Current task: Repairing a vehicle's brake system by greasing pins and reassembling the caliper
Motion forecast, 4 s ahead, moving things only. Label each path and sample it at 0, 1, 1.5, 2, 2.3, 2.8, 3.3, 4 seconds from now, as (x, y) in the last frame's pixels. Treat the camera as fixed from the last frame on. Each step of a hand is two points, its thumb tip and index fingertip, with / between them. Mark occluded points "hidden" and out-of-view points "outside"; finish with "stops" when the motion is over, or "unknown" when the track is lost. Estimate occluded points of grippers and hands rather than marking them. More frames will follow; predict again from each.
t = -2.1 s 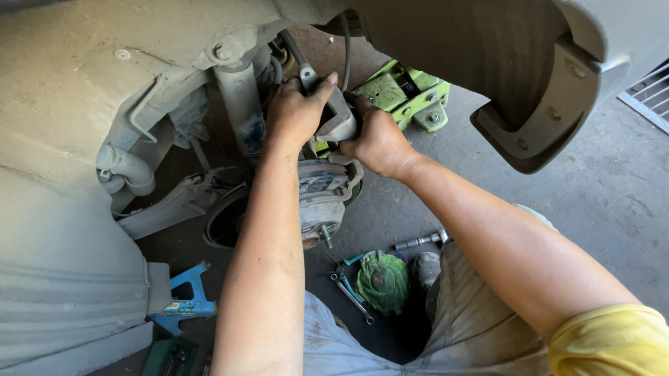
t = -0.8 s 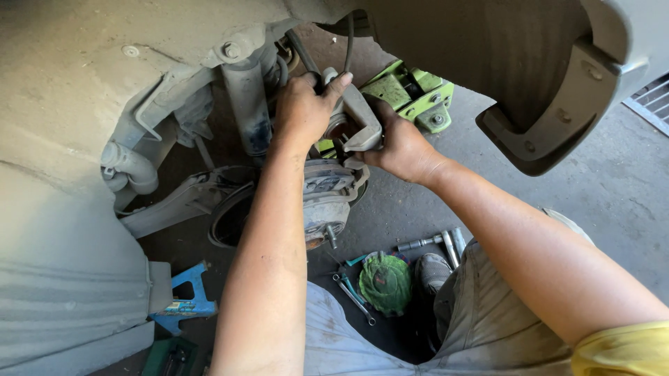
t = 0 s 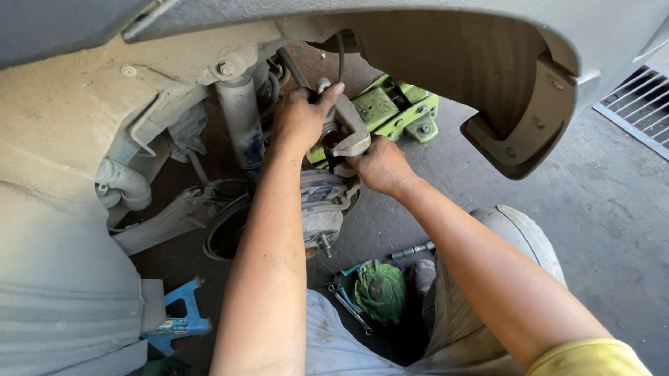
grey metal brake caliper: (347, 125) (359, 127) (350, 138) (342, 145) (339, 152) (340, 152) (336, 154) (332, 163)
left hand: (337, 87)/(319, 107) (349, 99)/(332, 109) (345, 105)/(331, 120) (343, 107)/(324, 127) (333, 114)/(313, 136) (334, 110)/(313, 138) (328, 113)/(313, 134) (306, 130)/(305, 132)
right hand: (347, 157)/(360, 160) (355, 155)/(361, 164) (353, 172)/(362, 175) (345, 180)/(363, 172) (342, 184)/(371, 174) (355, 188)/(374, 175) (352, 187)/(372, 170) (351, 199)/(365, 159)

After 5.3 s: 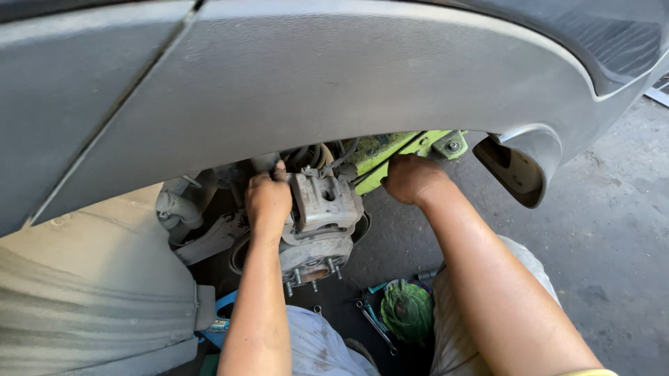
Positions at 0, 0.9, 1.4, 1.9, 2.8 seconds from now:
left hand: (278, 167)/(277, 184) (268, 167)/(270, 179) (219, 246)/(224, 246) (218, 260)/(224, 254) (204, 266)/(212, 263)
right hand: (393, 178)/(399, 181) (369, 197)/(376, 197) (312, 175)/(322, 171) (240, 160)/(268, 175) (234, 165)/(271, 168)

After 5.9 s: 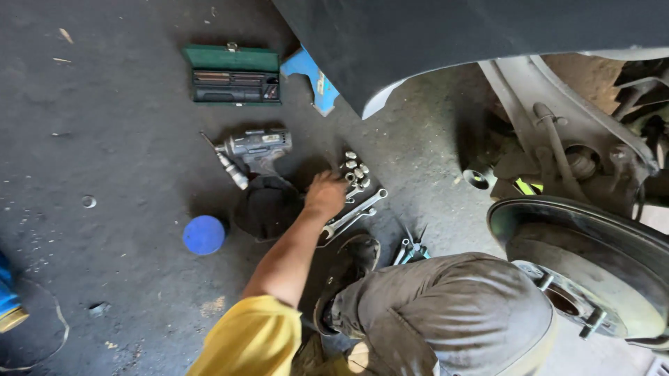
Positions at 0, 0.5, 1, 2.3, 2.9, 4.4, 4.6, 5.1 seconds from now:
left hand: (345, 189)/(346, 185) (350, 183)/(351, 180) (341, 200)/(343, 191) outside outside outside outside outside

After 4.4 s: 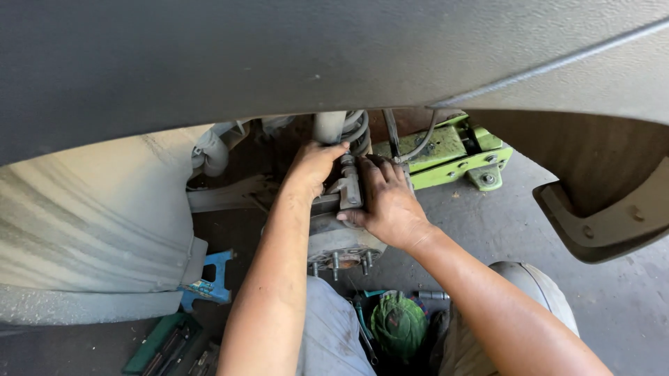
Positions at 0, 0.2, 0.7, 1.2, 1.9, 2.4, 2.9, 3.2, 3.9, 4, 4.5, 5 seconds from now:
left hand: (350, 147)/(334, 144) (350, 147)/(337, 147) (339, 146)/(335, 156) (339, 163)/(346, 172) (336, 165)/(342, 165) (335, 163)/(341, 165) (334, 161)/(339, 164) (334, 165)/(340, 168) (337, 164)/(339, 169) (336, 164)/(339, 169) stops
right hand: (339, 222)/(362, 162) (340, 223)/(365, 164) (352, 142)/(355, 144) (351, 143)/(348, 142) (344, 144)/(352, 146) (350, 132)/(353, 134) (347, 133)/(353, 135) (347, 134)/(351, 137) (336, 136)/(348, 134) (337, 140)/(345, 135) (340, 140)/(345, 136) (351, 144)/(363, 141)

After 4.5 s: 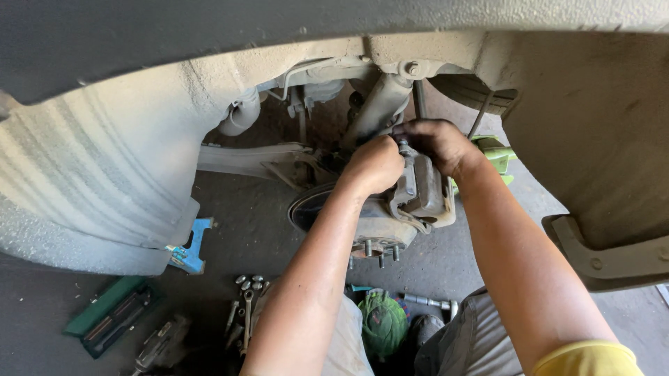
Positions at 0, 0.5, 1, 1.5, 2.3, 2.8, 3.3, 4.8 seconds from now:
left hand: (395, 159)/(388, 163) (394, 155)/(390, 158) (404, 144)/(394, 156) (401, 146)/(390, 157) (402, 143)/(392, 150) (403, 145)/(392, 150) (403, 144)/(393, 148) (394, 134)/(392, 148)
right hand: (399, 137)/(397, 134) (400, 143)/(406, 143) (409, 137)/(404, 138) (407, 124)/(406, 125) (400, 141)/(396, 139) (405, 139)/(401, 136) (402, 138)/(399, 136) (396, 135)/(400, 137)

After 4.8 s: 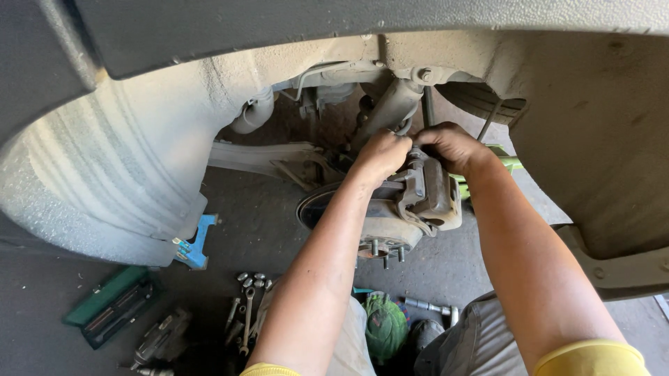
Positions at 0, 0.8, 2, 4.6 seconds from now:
left hand: (407, 141)/(403, 154) (409, 140)/(403, 155) (365, 122)/(377, 129) (226, 349)/(207, 341)
right hand: (408, 142)/(412, 144) (412, 145)/(412, 140) (412, 140)/(411, 141) (342, 270)/(318, 238)

